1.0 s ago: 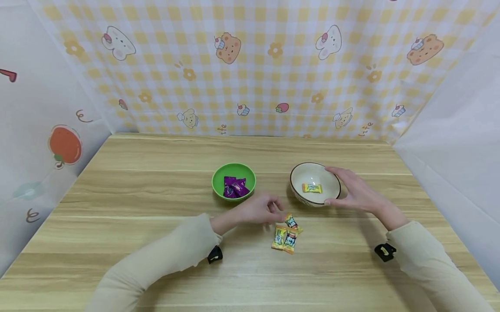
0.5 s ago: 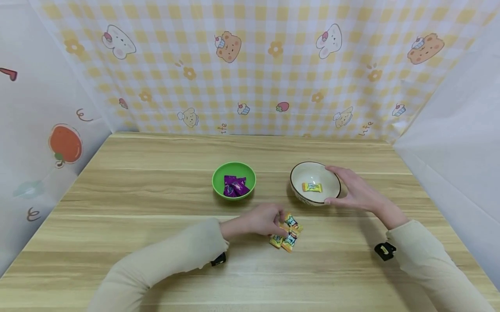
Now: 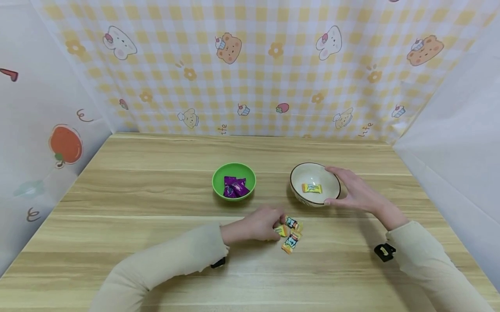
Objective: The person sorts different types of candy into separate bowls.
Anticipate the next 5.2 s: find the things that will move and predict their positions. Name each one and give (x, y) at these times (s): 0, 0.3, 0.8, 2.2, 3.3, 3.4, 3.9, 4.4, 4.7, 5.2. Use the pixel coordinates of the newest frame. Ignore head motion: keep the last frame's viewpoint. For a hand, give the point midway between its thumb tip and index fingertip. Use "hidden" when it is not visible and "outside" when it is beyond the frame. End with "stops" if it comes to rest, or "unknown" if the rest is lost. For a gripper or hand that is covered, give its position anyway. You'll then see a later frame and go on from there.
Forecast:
yellow wrapped candy: (280, 231) (277, 228) (273, 225) (300, 193) (315, 194) stops
left hand: (278, 233) (275, 233) (277, 228) (304, 192) (314, 182) (314, 182) (305, 190) (291, 208) (288, 214) (295, 217)

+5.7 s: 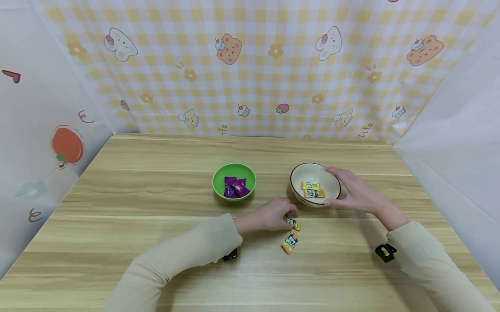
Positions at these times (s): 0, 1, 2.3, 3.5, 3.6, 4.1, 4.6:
yellow wrapped candy: (292, 223) (289, 227) (297, 189) (309, 192) stops
left hand: (292, 225) (287, 229) (295, 190) (307, 185) (307, 186) (300, 190) (289, 219)

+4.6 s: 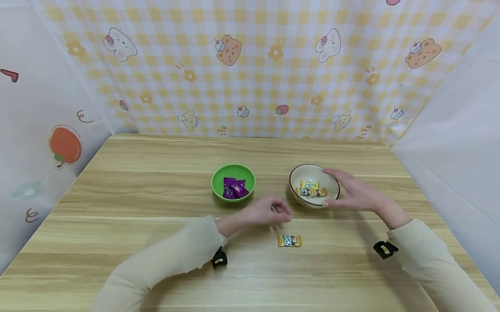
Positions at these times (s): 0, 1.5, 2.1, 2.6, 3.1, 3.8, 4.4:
yellow wrapped candy: (289, 241) (292, 241) (293, 240) (293, 236) (290, 230) (295, 209) (306, 191)
left hand: (288, 220) (291, 243) (290, 245) (293, 242) (290, 234) (296, 211) (305, 193)

